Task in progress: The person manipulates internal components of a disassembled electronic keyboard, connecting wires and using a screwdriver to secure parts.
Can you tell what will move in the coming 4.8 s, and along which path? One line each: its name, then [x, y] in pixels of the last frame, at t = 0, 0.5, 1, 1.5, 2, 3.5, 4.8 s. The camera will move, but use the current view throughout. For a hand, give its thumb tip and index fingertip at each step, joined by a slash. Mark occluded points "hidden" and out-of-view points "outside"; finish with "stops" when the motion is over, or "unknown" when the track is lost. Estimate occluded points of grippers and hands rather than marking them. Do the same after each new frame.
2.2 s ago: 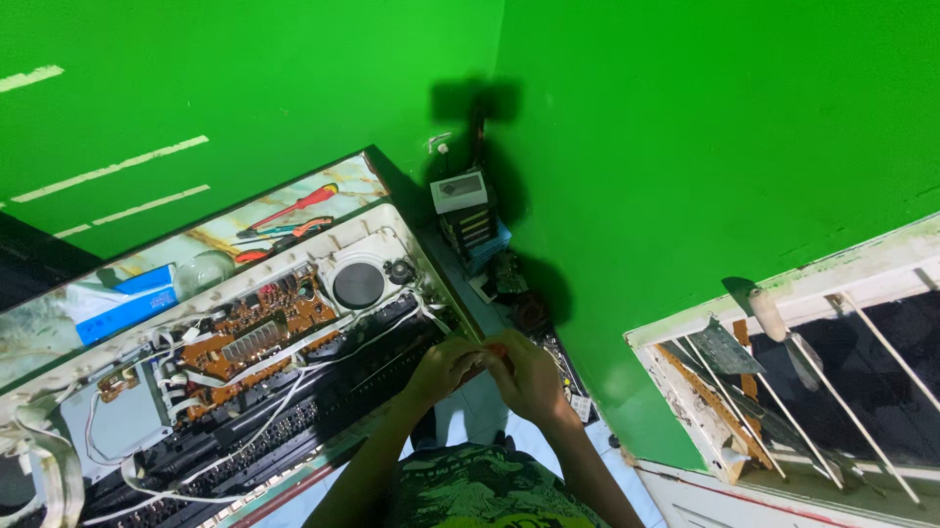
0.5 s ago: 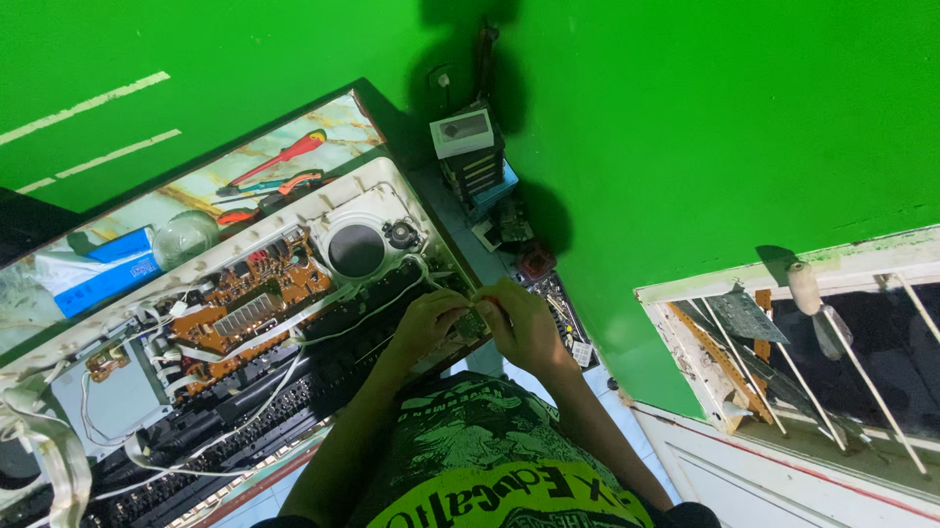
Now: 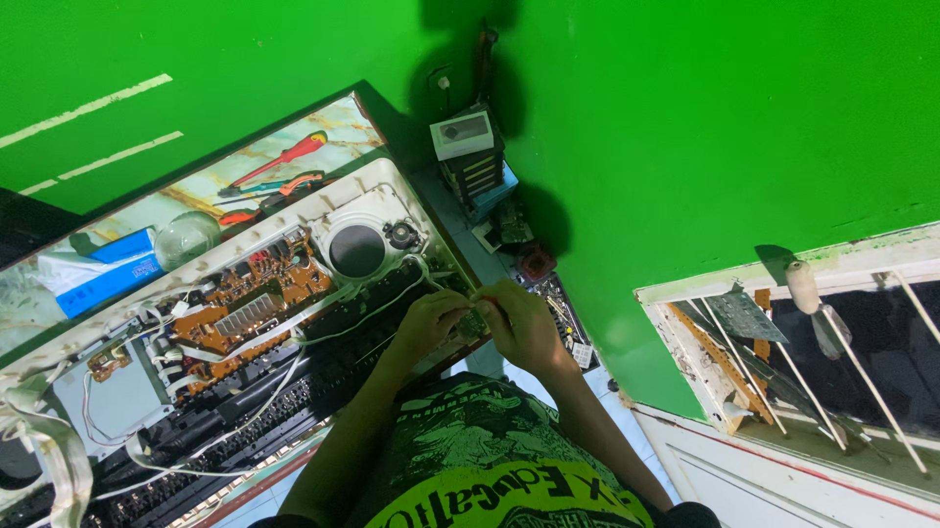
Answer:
left hand: [465, 312]/[467, 304] [471, 316]/[473, 303] [471, 316]/[472, 302] [470, 315]/[474, 308] [462, 313]/[465, 301] [448, 305]/[451, 294] [458, 305]/[456, 297]
right hand: [482, 305]/[478, 298] [477, 304]/[473, 298] [484, 295]/[488, 301] [483, 300]/[496, 300] [461, 300]/[477, 297] [480, 306]/[492, 310] [482, 311]/[485, 308]

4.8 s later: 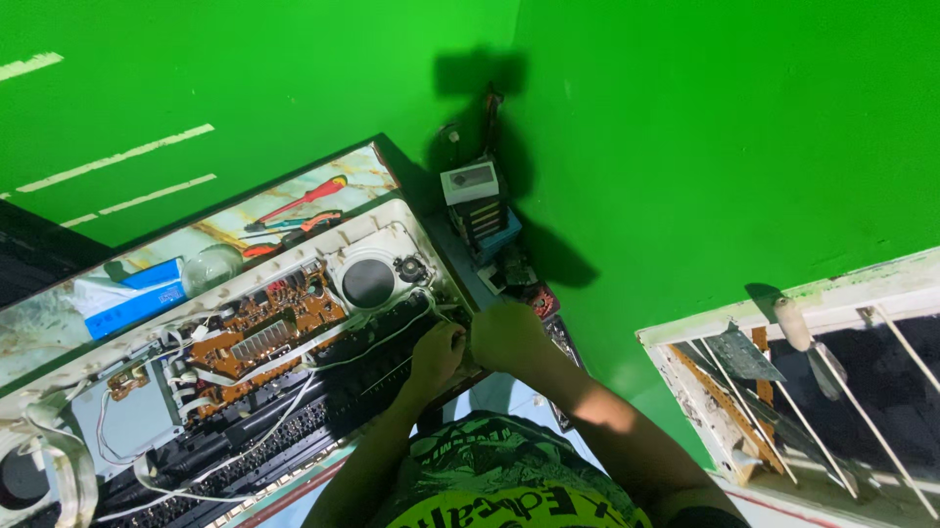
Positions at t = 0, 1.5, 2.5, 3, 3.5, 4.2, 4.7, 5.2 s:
left hand: [463, 337]/[462, 329] [463, 339]/[463, 332] [471, 348]/[469, 336] [468, 353]/[476, 346] [472, 345]/[477, 333] [471, 357]/[469, 341] [480, 369]/[465, 338] [469, 361]/[463, 343]
right hand: [487, 340]/[490, 337] [478, 353]/[482, 353] [450, 323]/[449, 344] [455, 347]/[452, 369] [475, 310]/[467, 324] [465, 313]/[460, 323] [451, 321]/[452, 349] [455, 318]/[457, 342]

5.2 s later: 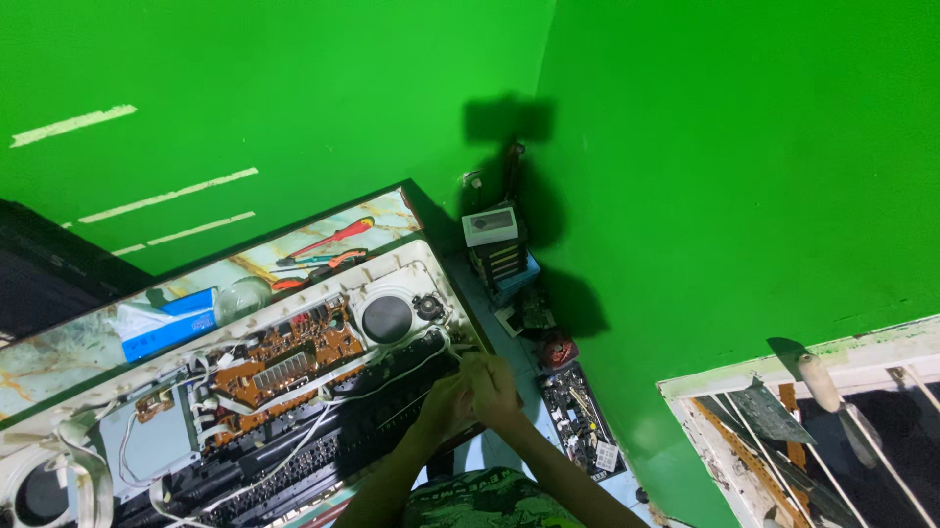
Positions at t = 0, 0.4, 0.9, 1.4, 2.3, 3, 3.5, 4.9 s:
left hand: [484, 401]/[478, 383] [479, 394]/[478, 375] [474, 376]/[475, 373] [474, 377]/[475, 372] [480, 379]/[482, 373] [481, 383]/[482, 377] [474, 383]/[480, 370] [473, 387]/[477, 374]
right hand: [471, 357]/[473, 381] [485, 354]/[478, 357] [490, 366]/[497, 364] [492, 387]/[497, 384] [494, 377]/[501, 372] [507, 379]/[509, 374] [479, 389]/[485, 386] [477, 380]/[484, 377]

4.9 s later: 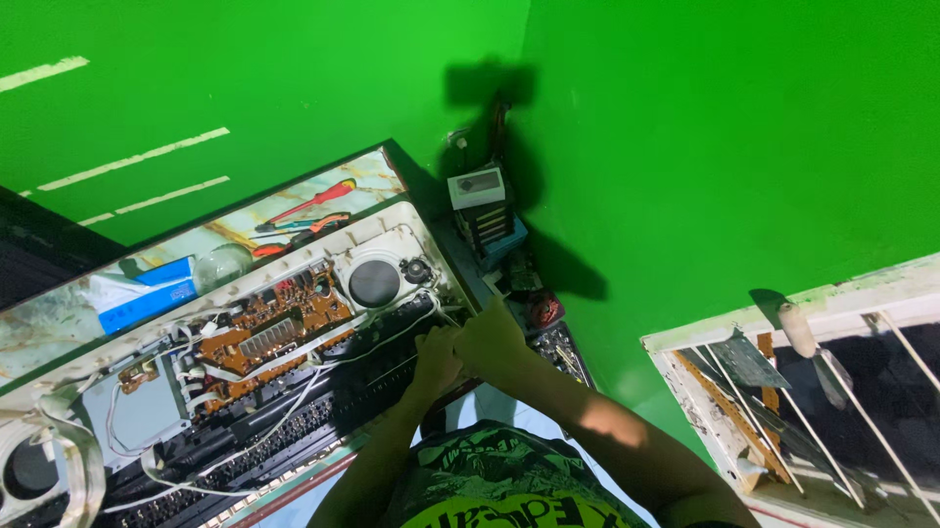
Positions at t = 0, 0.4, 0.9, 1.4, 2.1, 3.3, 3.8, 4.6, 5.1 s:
small orange-handled screwdriver: hidden hidden hidden hidden hidden hidden [458, 335] [413, 350] [391, 373]
left hand: [461, 346]/[465, 333] [473, 350]/[476, 331] [479, 357]/[475, 339] [465, 343]/[470, 338] [477, 342]/[482, 331] [465, 343]/[470, 329] [468, 350]/[467, 348] [374, 390]/[374, 380] [351, 409]/[350, 401]
right hand: [464, 338]/[472, 336] [457, 331]/[465, 332] [466, 314]/[460, 327] [457, 320]/[448, 316] [469, 322]/[481, 316] [467, 343]/[460, 325] [449, 344]/[455, 333] [426, 330]/[427, 334] [402, 366]/[403, 361]

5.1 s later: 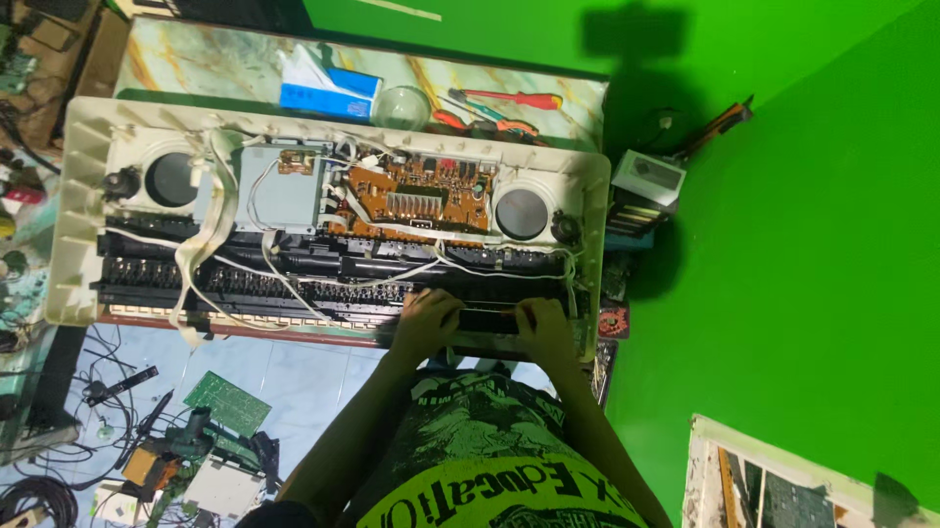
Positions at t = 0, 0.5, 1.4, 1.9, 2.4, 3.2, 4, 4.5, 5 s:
small orange-handled screwdriver: [508, 311] [504, 311] [507, 312] [509, 313] [506, 304] [582, 309] [633, 345] hidden hidden
left hand: [457, 314]/[460, 308] [457, 315]/[462, 305] [479, 315]/[483, 307] [480, 314]/[482, 305] [483, 307]/[490, 300] [565, 312]/[569, 305] [607, 350]/[616, 345] [605, 336]/[611, 332] [597, 329]/[604, 323]
right hand: [519, 312]/[522, 307] [530, 314]/[522, 302] [525, 315]/[519, 302] [525, 313]/[529, 307] [517, 312]/[513, 301] [593, 315]/[598, 303] [635, 352]/[640, 343] [622, 336]/[628, 330] [622, 331]/[629, 325]

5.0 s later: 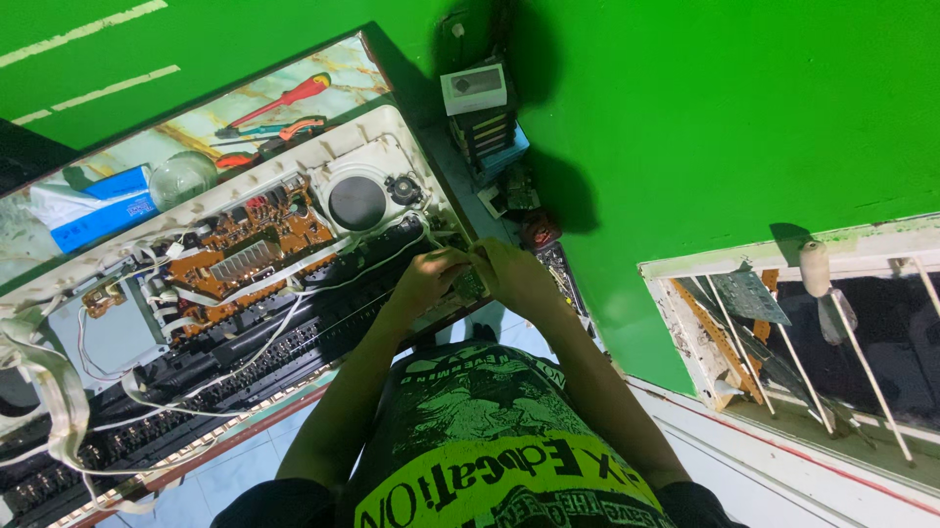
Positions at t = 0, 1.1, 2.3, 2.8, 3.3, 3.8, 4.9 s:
right hand: [473, 260]/[478, 250] [479, 266]/[487, 262] [475, 293]/[477, 284] [476, 281]/[478, 275] [480, 277]/[482, 275] [459, 286]/[462, 282] [458, 280]/[460, 275]

